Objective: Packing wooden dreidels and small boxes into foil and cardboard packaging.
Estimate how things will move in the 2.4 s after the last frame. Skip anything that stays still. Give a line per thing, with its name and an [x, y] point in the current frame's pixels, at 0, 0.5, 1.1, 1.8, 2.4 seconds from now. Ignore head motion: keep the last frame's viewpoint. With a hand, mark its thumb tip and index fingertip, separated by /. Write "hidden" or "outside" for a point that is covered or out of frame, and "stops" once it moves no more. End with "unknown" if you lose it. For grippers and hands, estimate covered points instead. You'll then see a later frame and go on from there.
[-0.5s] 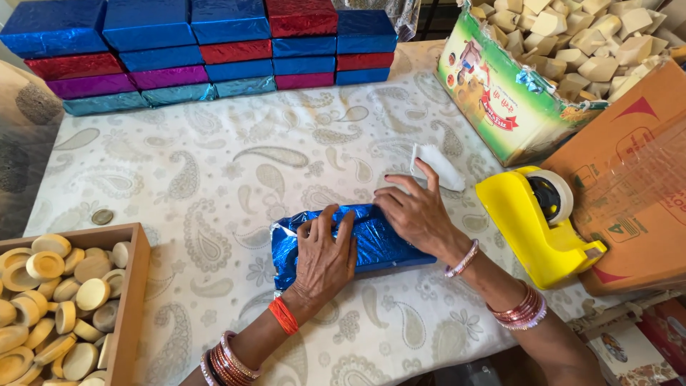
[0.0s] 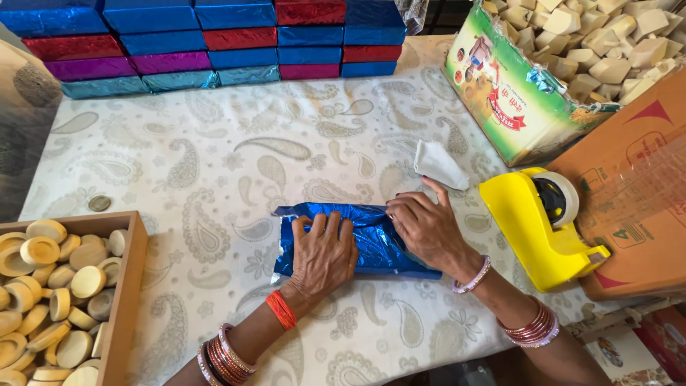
box in blue foil wrapper: [359, 241] [358, 239] [351, 221] stops
left hand: [353, 238]/[343, 233] [353, 243]/[342, 241] [359, 219]/[342, 219] [367, 225]/[349, 224] [351, 217]/[351, 208]
right hand: [393, 218]/[392, 212] [398, 231]/[386, 201] [390, 206]/[379, 187] [392, 212]/[390, 205] [378, 267]/[375, 228]

